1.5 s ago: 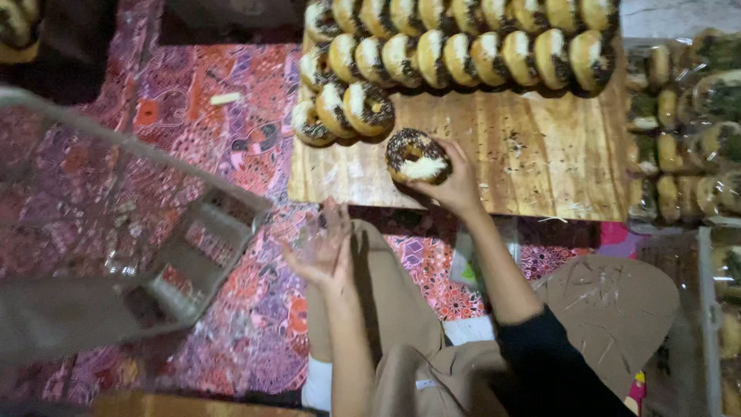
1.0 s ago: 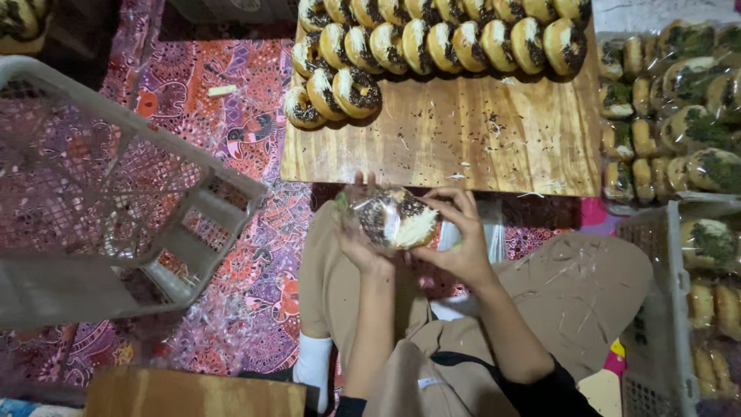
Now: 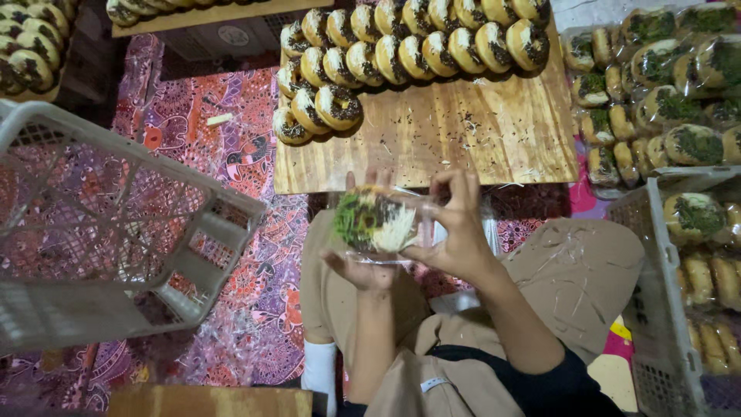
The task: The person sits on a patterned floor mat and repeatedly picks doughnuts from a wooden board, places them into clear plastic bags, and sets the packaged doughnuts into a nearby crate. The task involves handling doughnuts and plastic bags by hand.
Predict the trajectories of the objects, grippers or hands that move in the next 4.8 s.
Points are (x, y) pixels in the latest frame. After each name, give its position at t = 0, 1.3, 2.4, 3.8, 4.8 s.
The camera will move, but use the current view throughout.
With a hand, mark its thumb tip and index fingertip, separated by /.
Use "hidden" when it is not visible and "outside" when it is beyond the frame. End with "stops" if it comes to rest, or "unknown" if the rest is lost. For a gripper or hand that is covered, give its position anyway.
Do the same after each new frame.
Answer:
chocolate sprinkle and cheese doughnut: (377, 222) (457, 250) (373, 232) (396, 207) (396, 207)
chocolate sprinkle and cheese doughnut: (338, 107) (338, 107) (338, 107) (366, 141) (357, 207)
clear plastic bag with green logo: (373, 222) (458, 250) (374, 234) (395, 209) (395, 209)
clear plastic bag with green logo: hidden hidden (462, 236) (287, 241) (353, 208)
left hand: (337, 251)/(360, 175) (438, 284)/(434, 272) (351, 241)/(348, 248) (244, 235)/(262, 222) (329, 220)/(343, 176)
right hand: (390, 252)/(393, 196) (454, 285)/(455, 268) (439, 240)/(447, 229) (382, 159)/(385, 101) (357, 237)/(365, 179)

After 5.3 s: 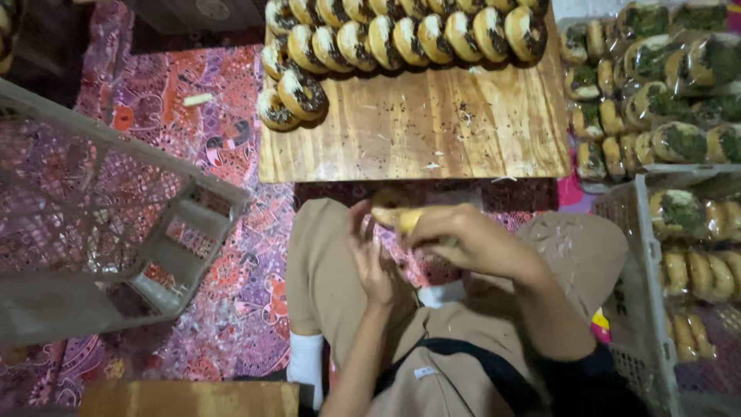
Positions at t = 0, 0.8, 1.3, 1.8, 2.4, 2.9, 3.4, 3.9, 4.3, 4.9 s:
chocolate sprinkle and cheese doughnut: (399, 220) (416, 272) (356, 218) (393, 201) stops
chocolate sprinkle and cheese doughnut: (302, 94) (302, 94) (302, 94) (302, 94) (302, 94) (304, 95) (395, 130) (375, 207) (369, 209) (348, 189)
clear plastic bag with green logo: (399, 220) (413, 277) (357, 223) (393, 204) stops
clear plastic bag with green logo: hidden (457, 221) (457, 221) (449, 234) (422, 207) (289, 227) (278, 223) (343, 207) (356, 207) (352, 190)
left hand: (386, 234)/(369, 205) (395, 261)/(396, 256) (334, 227)/(334, 229) (373, 204)/(364, 204) (405, 229)/(378, 198) (255, 234)/(264, 231) (246, 233)/(268, 219) (304, 207)/(315, 193) (328, 203)/(313, 169) (340, 195)/(356, 161)
right hand: (424, 255)/(409, 242) (506, 213)/(505, 195) (392, 219)/(391, 219) (447, 230)/(457, 223) (425, 225)/(422, 178) (291, 117)/(327, 69) (392, 167)/(424, 117) (381, 236)/(393, 191) (375, 237)/(384, 191) (388, 209)/(385, 169)

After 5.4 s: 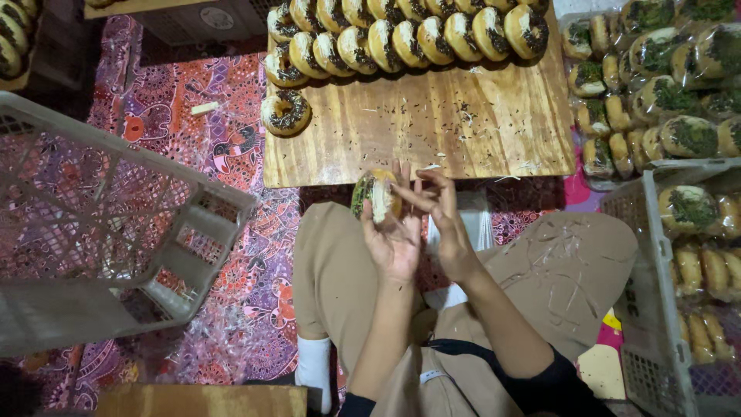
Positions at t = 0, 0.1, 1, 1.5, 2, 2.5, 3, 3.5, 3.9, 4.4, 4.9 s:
chocolate sprinkle and cheese doughnut: (377, 197) (380, 198) (380, 201) (380, 206) (384, 208) (462, 289) (470, 257) (438, 251) (392, 293) (349, 245) (346, 249)
clear plastic bag with green logo: (377, 197) (380, 198) (379, 201) (380, 206) (385, 209) (462, 285) (469, 261) (437, 253) (393, 293) (350, 246) (348, 250)
left hand: (365, 202)/(387, 173) (364, 204)/(382, 175) (366, 206)/(385, 173) (373, 211)/(397, 174) (384, 216)/(399, 176) (448, 252)/(449, 243) (464, 278)/(449, 269) (441, 304)/(435, 269) (348, 246)/(348, 245) (319, 224)/(319, 231) (322, 246)/(320, 247)
right hand: (439, 208)/(402, 190) (440, 216)/(405, 195) (450, 225)/(411, 204) (423, 230)/(417, 191) (430, 226)/(453, 199) (476, 256)/(468, 220) (519, 255)/(531, 231) (458, 289)/(450, 272) (488, 272)/(468, 232) (373, 236)/(377, 232) (374, 244)/(378, 247)

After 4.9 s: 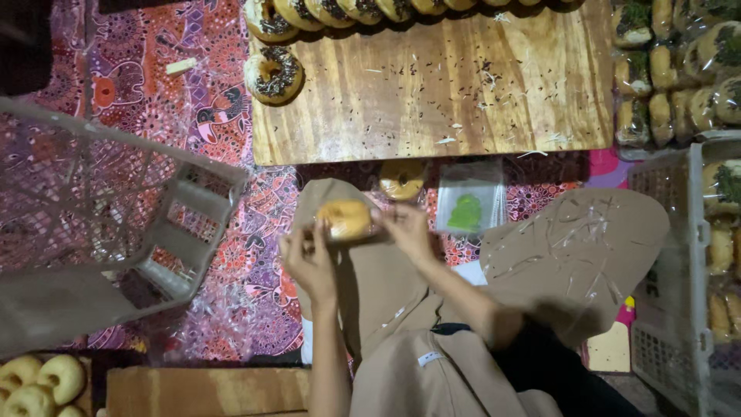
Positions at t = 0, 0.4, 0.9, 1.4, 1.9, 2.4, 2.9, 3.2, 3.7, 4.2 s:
chocolate sprinkle and cheese doughnut: (345, 220) (387, 188) (394, 176) stops
chocolate sprinkle and cheese doughnut: (273, 75) (273, 75) (273, 75) (273, 75) (273, 75) (273, 75) (294, 96) (311, 113) (325, 131) (345, 205)
clear plastic bag with green logo: (347, 222) (389, 192) (394, 179) stops
clear plastic bag with green logo: (468, 202) (468, 202) (465, 199) (443, 208) (328, 181) (242, 170) (241, 226) (226, 227) (242, 223) (300, 235)
left hand: (319, 225)/(317, 227) (362, 188)/(358, 197) (433, 193)/(422, 174) (457, 216)/(459, 207) (402, 194)/(389, 165) (254, 172)/(272, 157) (228, 232)/(236, 220) (213, 243)/(229, 224) (224, 244)/(250, 213) (300, 213)/(317, 171)
right hand: (376, 216)/(380, 219) (458, 201)/(465, 195) (467, 204)/(469, 199) (469, 243)/(455, 223) (395, 203)/(383, 181) (297, 234)/(260, 195) (294, 124)/(281, 50) (370, 133)/(384, 80) (312, 155)/(356, 77) (357, 233)/(349, 171)

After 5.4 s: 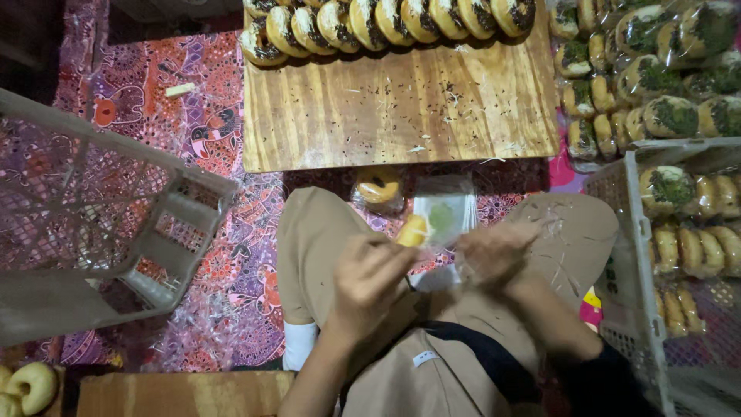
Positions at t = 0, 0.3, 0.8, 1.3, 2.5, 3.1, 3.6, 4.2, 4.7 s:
chocolate sprinkle and cheese doughnut: hidden hidden hidden hidden (367, 264) outside outside outside outside
chocolate sprinkle and cheese doughnut: hidden hidden hidden hidden (374, 281) outside outside outside outside
chocolate sprinkle and cheese doughnut: (377, 185) (377, 185) (377, 185) hidden (374, 302) outside outside outside hidden
chocolate sprinkle and cheese doughnut: (411, 233) (387, 260) (340, 253) (387, 197) (376, 322) outside outside outside hidden
clear plastic bag with green logo: hidden hidden hidden hidden (367, 264) outside outside outside outside
clear plastic bag with green logo: hidden hidden hidden hidden (374, 281) outside outside outside outside
clear plastic bag with green logo: (377, 189) (377, 189) (377, 189) hidden (374, 302) outside outside outside hidden
clear plastic bag with green logo: (417, 235) (386, 257) (342, 255) (387, 198) (378, 321) outside outside outside hidden
left hand: (408, 269)/(404, 249) (351, 212)/(351, 214) (316, 263)/(313, 270) (370, 186)/(357, 186) (380, 345)/(366, 281) (475, 280)/(468, 242) (436, 269)/(426, 252) (564, 334)/(586, 302) (303, 281)/(301, 267)
right hand: (465, 231)/(459, 219) (433, 250)/(421, 205) (373, 256)/(373, 253) (396, 190)/(407, 187) (373, 339)/(368, 282) outside outside (736, 288)/(732, 275) (508, 249)/(503, 237)

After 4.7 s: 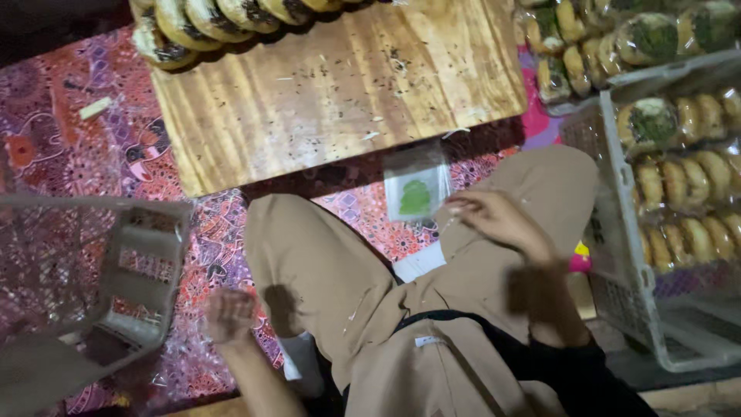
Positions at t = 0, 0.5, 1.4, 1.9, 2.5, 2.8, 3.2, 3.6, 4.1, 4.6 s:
chocolate sprinkle and cheese doughnut: outside outside outside (427, 43) (372, 190) (329, 214) (345, 208) (383, 263) (351, 285) (353, 287)
clear plastic bag with green logo: (415, 186) (397, 192) (281, 174) (243, 218) (293, 184) (321, 219) (345, 223) (380, 277) (348, 304) (348, 306)
left hand: (264, 280)/(259, 265) (196, 313)/(180, 308) (251, 165)/(262, 156) (199, 228)/(220, 204) (242, 211)/(270, 169) (284, 244)/(288, 186) (316, 242)/(297, 209) (375, 333)/(356, 305) (353, 373)/(344, 383) (349, 364)/(334, 364)
right hand: (457, 208)/(450, 195) (392, 185)/(396, 182) (385, 86)/(410, 61) (431, 71)/outside (376, 226)/(387, 160) (333, 252)/(334, 191) (356, 254)/(346, 241) (402, 288)/(381, 272) (385, 322)/(375, 317) (372, 344)/(358, 330)

